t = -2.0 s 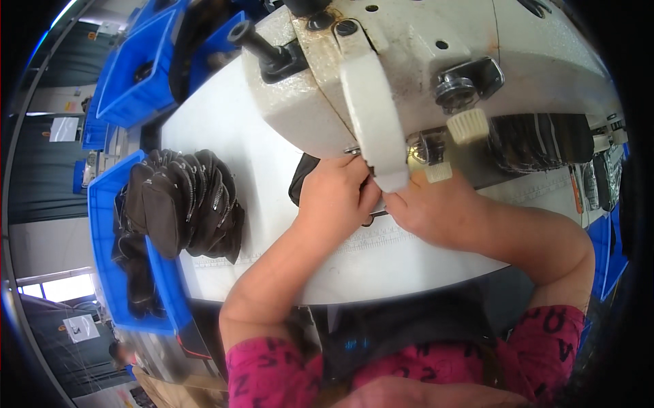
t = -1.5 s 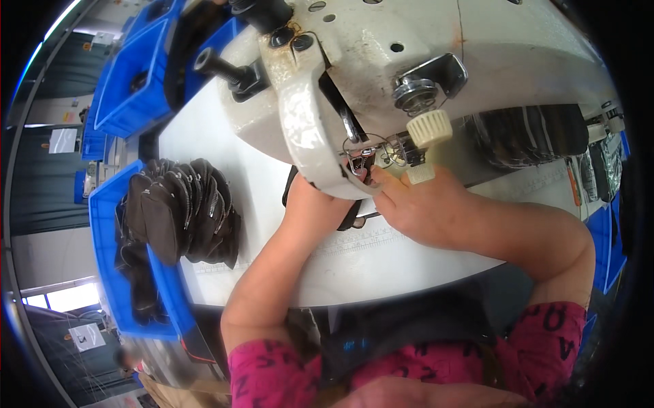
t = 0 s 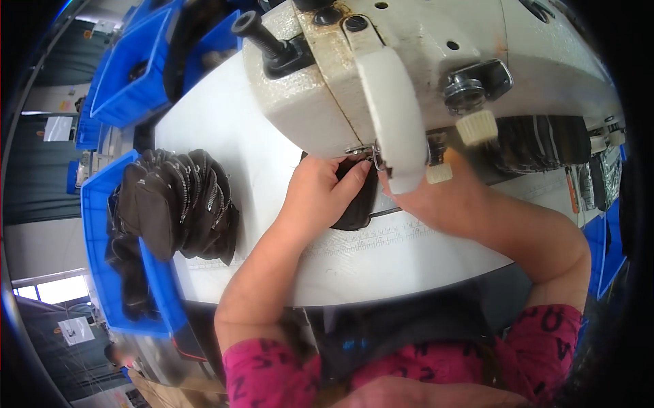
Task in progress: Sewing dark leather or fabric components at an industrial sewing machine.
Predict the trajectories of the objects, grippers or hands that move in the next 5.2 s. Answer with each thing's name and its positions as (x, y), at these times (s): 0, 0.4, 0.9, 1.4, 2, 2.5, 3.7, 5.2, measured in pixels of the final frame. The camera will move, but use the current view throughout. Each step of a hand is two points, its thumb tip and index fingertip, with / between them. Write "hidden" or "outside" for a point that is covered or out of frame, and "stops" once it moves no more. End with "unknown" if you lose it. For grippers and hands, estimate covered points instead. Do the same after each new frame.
dark zippered pouch: (354, 202) (352, 205) (366, 207) (364, 211) (332, 189) (374, 207) (384, 228) (347, 196)
left hand: (362, 164)/(363, 163) (358, 158)/(365, 153) (355, 176)/(370, 161) (343, 184)/(367, 165) (343, 196)/(341, 167) (375, 200)/(367, 193) (383, 198)/(383, 164) (310, 153)/(308, 134)
right hand: (409, 184)/(386, 166) (395, 192)/(385, 182) (405, 200)/(404, 198) (403, 204)/(403, 200) (392, 174)/(392, 162) (396, 188)/(383, 172) (405, 208)/(410, 205) (409, 212)/(404, 203)

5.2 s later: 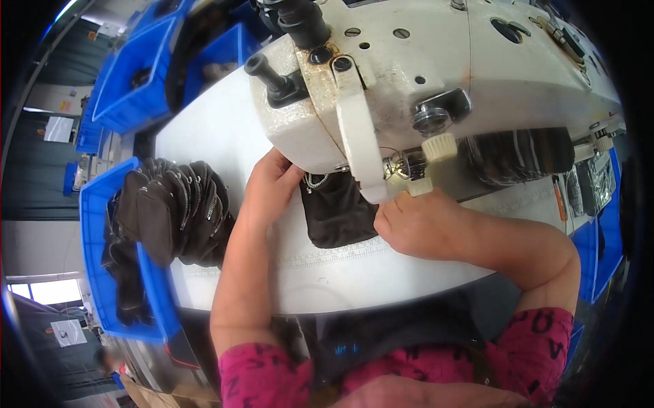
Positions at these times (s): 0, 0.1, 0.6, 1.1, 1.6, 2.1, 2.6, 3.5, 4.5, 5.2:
dark zippered pouch: (339, 209) (339, 210) (337, 206) (369, 219) (369, 210) (365, 197) (363, 186) (360, 185) (334, 190) (334, 190)
left hand: (305, 168)/(303, 150) (305, 168)/(307, 146) (304, 159)/(298, 138) (361, 211)/(370, 190) (358, 205)/(367, 182) (354, 188)/(359, 169) (353, 187)/(356, 172) (350, 182)/(352, 168) (381, 335)/(370, 334) (395, 349)/(379, 347)
right hand: (399, 224)/(394, 216) (399, 224)/(394, 215) (397, 224)/(393, 217) (395, 222)/(397, 217) (401, 216)/(394, 205) (392, 214)/(389, 197) (370, 228)/(372, 224) (370, 228)/(373, 219) (383, 330)/(395, 321) (393, 349)/(406, 341)

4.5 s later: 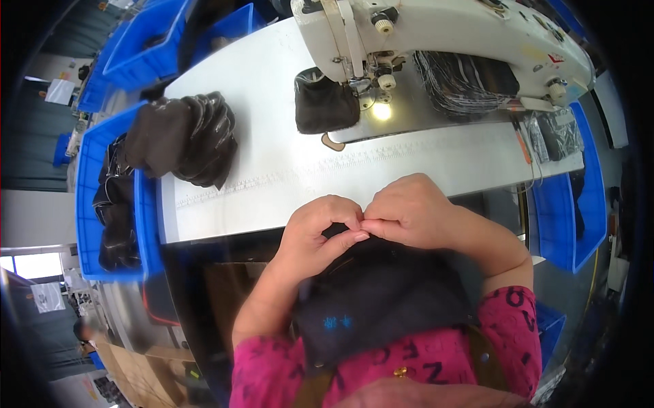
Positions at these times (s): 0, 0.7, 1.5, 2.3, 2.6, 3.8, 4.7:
dark zippered pouch: (326, 102) (326, 102) (305, 140) hidden hidden hidden hidden
orange-handled thread snips: (523, 144) (523, 144) (523, 144) (513, 144) (509, 145) (418, 248) (420, 248)
left hand: (364, 236)/(353, 227) (378, 250)/(362, 243) (292, 147)/(274, 137) (273, 269)/(270, 251) (365, 255)/(374, 230) (412, 256)/(415, 237) (413, 260)/(417, 239)
right hand: (365, 228)/(376, 223) (376, 245)/(387, 237) (450, 185)/(451, 184) (517, 137)/(522, 138) (506, 156)/(506, 150) (433, 241)/(442, 231) unknown

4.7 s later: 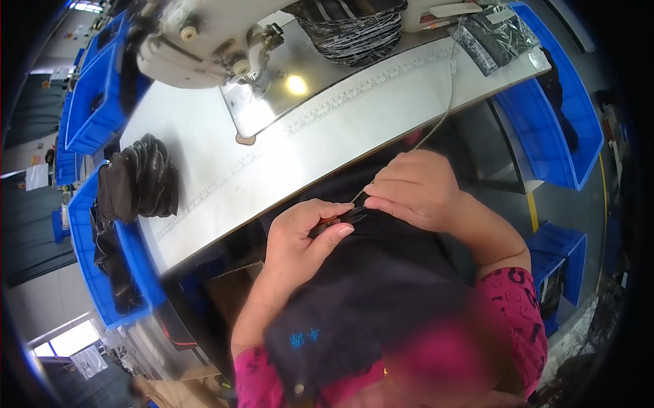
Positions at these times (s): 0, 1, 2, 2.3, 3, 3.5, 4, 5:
left hand: (350, 229)/(347, 206) (351, 223)/(348, 208) (352, 220)/(350, 209) (353, 220)/(352, 213) (359, 221)/(354, 218) (362, 224)/(355, 213) (362, 222)/(355, 212) (355, 226)/(346, 212)

